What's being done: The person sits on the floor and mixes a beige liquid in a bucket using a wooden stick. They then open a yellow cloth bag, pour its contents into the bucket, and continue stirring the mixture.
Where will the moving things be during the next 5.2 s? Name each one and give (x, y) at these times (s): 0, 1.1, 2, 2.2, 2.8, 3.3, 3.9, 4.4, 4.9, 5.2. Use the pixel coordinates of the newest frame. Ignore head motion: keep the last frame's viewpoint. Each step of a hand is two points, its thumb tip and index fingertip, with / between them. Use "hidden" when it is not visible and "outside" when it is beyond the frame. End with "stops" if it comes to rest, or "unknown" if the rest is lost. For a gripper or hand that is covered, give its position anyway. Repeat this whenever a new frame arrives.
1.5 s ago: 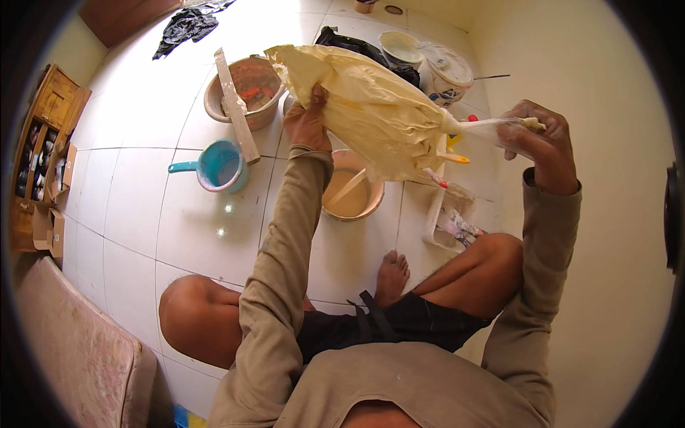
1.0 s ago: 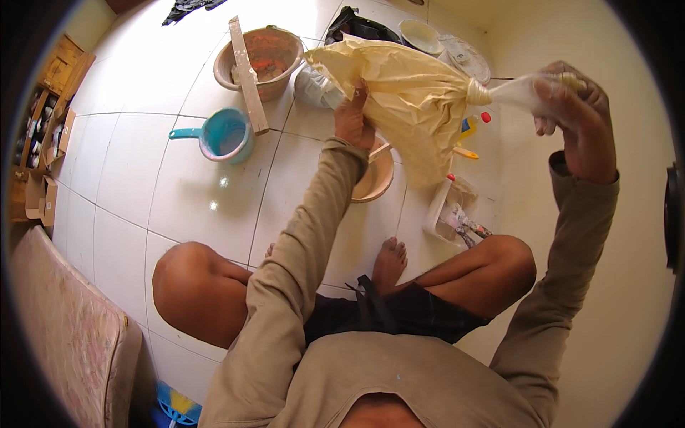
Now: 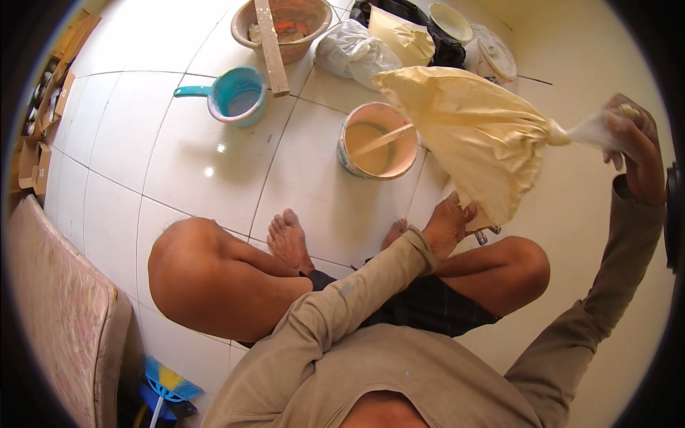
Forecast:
knotted pale yellow plastic bag: (476, 131) (467, 140) (455, 134) (438, 143) (434, 150) (433, 153) (428, 152) (415, 156) (405, 153) (405, 158)
left hand: (478, 200)/(482, 186) (469, 204)/(473, 195) (441, 180)/(464, 177) (442, 182)/(466, 174) (445, 191)/(449, 174) (437, 165)/(452, 158) (445, 178)/(447, 169) (434, 180)/(441, 168) (431, 169)/(431, 173) (433, 178)/(434, 182)
right hand: (615, 115)/(610, 127) (590, 110)/(585, 120) (575, 138)/(559, 132) (551, 166)/(539, 157) (527, 211)/(524, 192) (495, 235)/(496, 211) (444, 255)/(441, 234) (452, 238)/(453, 224) (449, 237)/(447, 225) (458, 231)/(451, 214)

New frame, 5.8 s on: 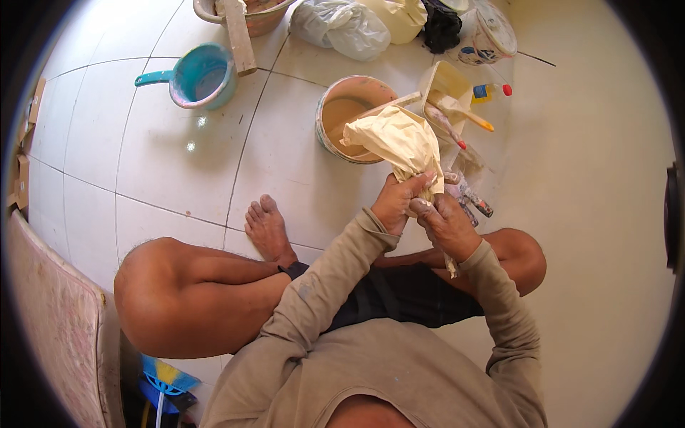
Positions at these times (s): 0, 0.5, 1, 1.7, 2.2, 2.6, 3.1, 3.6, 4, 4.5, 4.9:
knotted pale yellow plastic bag: (405, 144) (393, 147) (389, 153) (395, 160) (398, 168) (399, 173) (406, 177) (408, 181) (408, 181) (412, 183) (415, 181)
left hand: (428, 169)/(432, 156) (422, 160)/(427, 158) (413, 154)/(416, 161) (410, 153)/(407, 162) (406, 146)/(407, 150) (408, 139)/(407, 148) (406, 136)/(411, 142) (396, 126)/(399, 141) (395, 121)/(393, 134) (397, 124)/(401, 137) (398, 129)/(412, 130)
right hand: (413, 203)/(422, 213) (408, 234)/(411, 208) (406, 240)/(409, 221) (415, 225)/(412, 231) (416, 232)/(413, 236) (419, 240)/(418, 232) (421, 253)/(418, 238) (424, 252)/(422, 243) (427, 248)/(426, 249) (432, 246)/(427, 252) (434, 244)/(426, 254)

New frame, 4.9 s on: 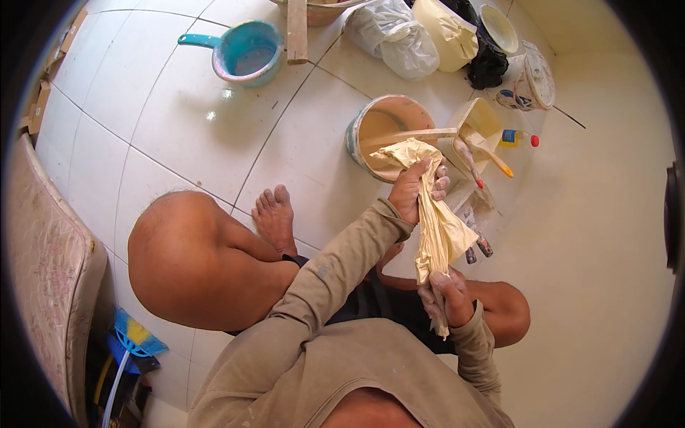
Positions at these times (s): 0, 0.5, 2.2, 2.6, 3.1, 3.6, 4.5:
left hand: (428, 156)/(441, 160) (429, 156)/(439, 159) (417, 149)/(430, 156) (415, 153)/(422, 157) (410, 149)/(433, 143) (405, 146)/(430, 141) (413, 150)/(416, 151)
right hand: (436, 273)/(426, 281) (436, 274)/(423, 268) (455, 261)/(442, 252) (451, 259)/(440, 247) (447, 258)/(443, 250) (444, 271)/(444, 272) (439, 268)/(445, 265)

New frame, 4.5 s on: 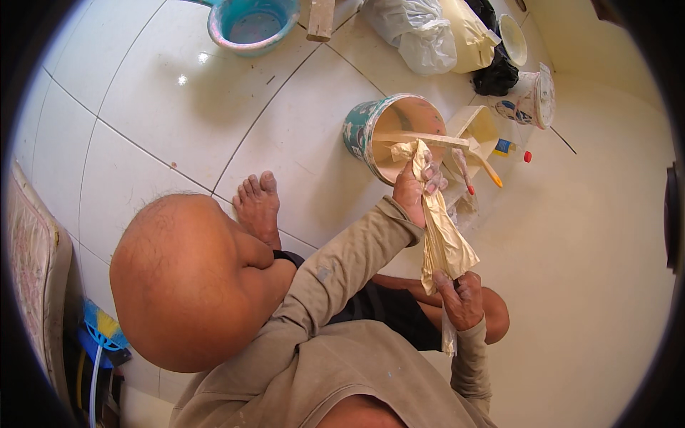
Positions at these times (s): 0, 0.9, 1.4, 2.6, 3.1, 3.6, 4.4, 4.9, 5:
right hand: (436, 276)/(440, 273) (438, 272)/(441, 261) (438, 276)/(448, 272) (442, 278)/(452, 267) (443, 280)/(451, 268) (447, 278)/(452, 264) (447, 280)/(457, 264) stops

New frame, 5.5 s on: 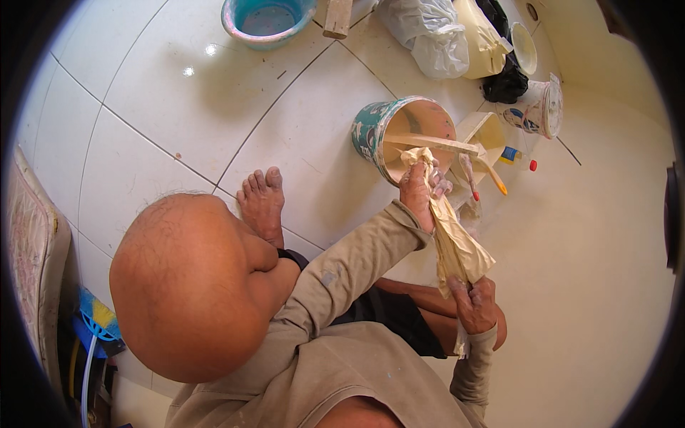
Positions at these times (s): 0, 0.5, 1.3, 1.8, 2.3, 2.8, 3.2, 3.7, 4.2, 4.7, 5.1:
knotted pale yellow plastic bag: (452, 230) (445, 233) (434, 227) (432, 227) (432, 221) (432, 204) (417, 190) (429, 196) (429, 208) (426, 209) (441, 209)
left hand: (421, 155)/(434, 163) (436, 198)/(445, 200) (412, 226)/(417, 219) (417, 243)/(415, 225) (414, 239)/(415, 223) (406, 224)/(399, 227) (394, 215)/(381, 221) (409, 211)/(387, 211) (422, 210)/(392, 207) (395, 214)/(373, 220) (414, 192)/(402, 204)
right hand: (452, 282)/(461, 270) (446, 271)/(445, 255) (462, 254)/(448, 255) (455, 251)/(453, 248) (460, 251)/(445, 237) (409, 251)/(391, 268) (418, 259)/(399, 274) (443, 258)/(422, 283) (458, 226)/(432, 243) (448, 233)/(421, 240) (445, 243)/(424, 252)

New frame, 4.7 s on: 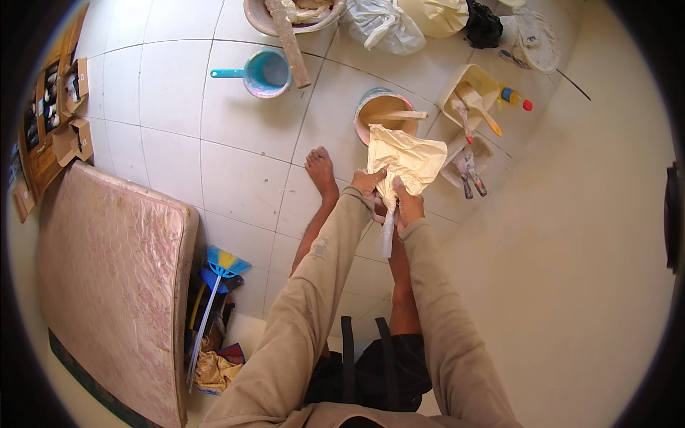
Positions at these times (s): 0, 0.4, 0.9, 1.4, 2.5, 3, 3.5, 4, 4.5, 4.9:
left hand: (386, 166)/(383, 170) (383, 154)/(389, 159) (387, 154)/(379, 160) (386, 144)/(378, 152) (399, 181)/(394, 173) (392, 177)/(385, 167) (392, 197)/(388, 190) (400, 197)/(396, 184) (385, 201)/(372, 188) (395, 192)/(398, 196)
right hand: (398, 179)/(393, 183) (403, 185)/(397, 190) (400, 190)/(404, 199) (405, 197)/(394, 205) (393, 197)/(394, 202) (412, 193)/(409, 202) (395, 196)/(399, 200) (417, 179)/(423, 184) (406, 182)/(410, 182) (398, 189)/(398, 189)

